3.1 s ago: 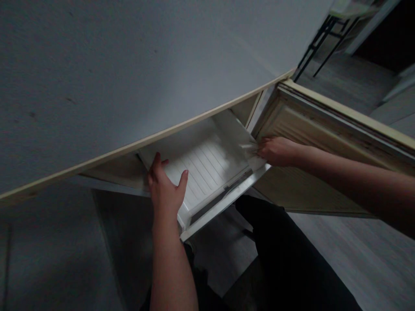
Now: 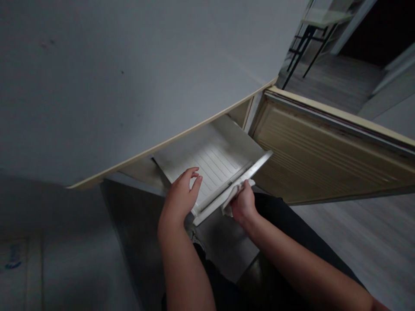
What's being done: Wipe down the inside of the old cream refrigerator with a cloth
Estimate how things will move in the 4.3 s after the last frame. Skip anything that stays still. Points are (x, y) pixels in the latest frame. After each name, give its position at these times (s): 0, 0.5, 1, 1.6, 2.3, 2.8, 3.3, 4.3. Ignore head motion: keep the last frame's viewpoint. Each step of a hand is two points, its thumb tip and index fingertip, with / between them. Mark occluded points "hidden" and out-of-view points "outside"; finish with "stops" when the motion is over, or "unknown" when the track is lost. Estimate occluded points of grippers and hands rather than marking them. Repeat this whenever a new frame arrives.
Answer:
white cleaning cloth: (233, 195) (196, 159) (222, 179) (211, 175) (222, 183) (217, 200) (220, 182) (216, 183)
large translucent white freezer drawer: (213, 166) (194, 150) (195, 146) stops
left hand: (200, 177)/(200, 170) (175, 179)/(180, 177) (222, 185)/(215, 175) (215, 170)/(211, 172) (224, 183)/(221, 179) (215, 186)/(216, 190) (222, 191)/(219, 182) (218, 175)/(216, 178)
right hand: (242, 181)/(232, 179) (203, 147)/(197, 152) (229, 171)/(222, 177) (217, 184)/(217, 185) (223, 173)/(224, 174) (217, 192)/(216, 192) (219, 177)/(218, 178) (219, 175)/(215, 183)

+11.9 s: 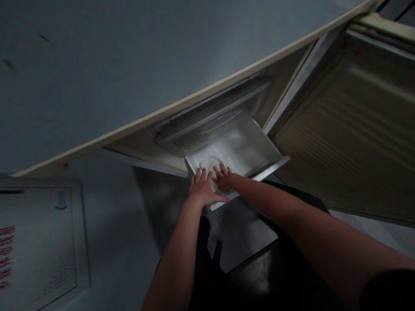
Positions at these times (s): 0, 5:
white cleaning cloth: (213, 170) (272, 162)
left hand: (227, 199)/(210, 171) (233, 199)/(228, 191)
right hand: (221, 189)/(212, 178) (269, 166)/(279, 161)

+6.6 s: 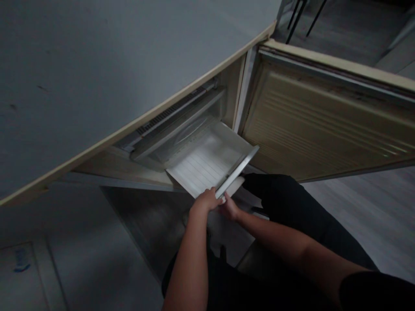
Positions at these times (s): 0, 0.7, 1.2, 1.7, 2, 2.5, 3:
white cleaning cloth: (233, 187) (231, 188) (249, 165) (220, 159) (198, 155) (219, 143) (212, 153)
translucent white freezer drawer: (210, 160) (209, 162) (209, 161) (199, 156) (196, 150) stops
left hand: (221, 200)/(216, 193) (220, 209)/(218, 191) (216, 201)/(212, 186) (215, 187)/(205, 169) (206, 176)/(198, 168) (198, 154)/(201, 153) (201, 153)/(203, 154)
right hand: (218, 190)/(211, 201) (237, 173)/(231, 182) (238, 160)/(235, 162) unknown

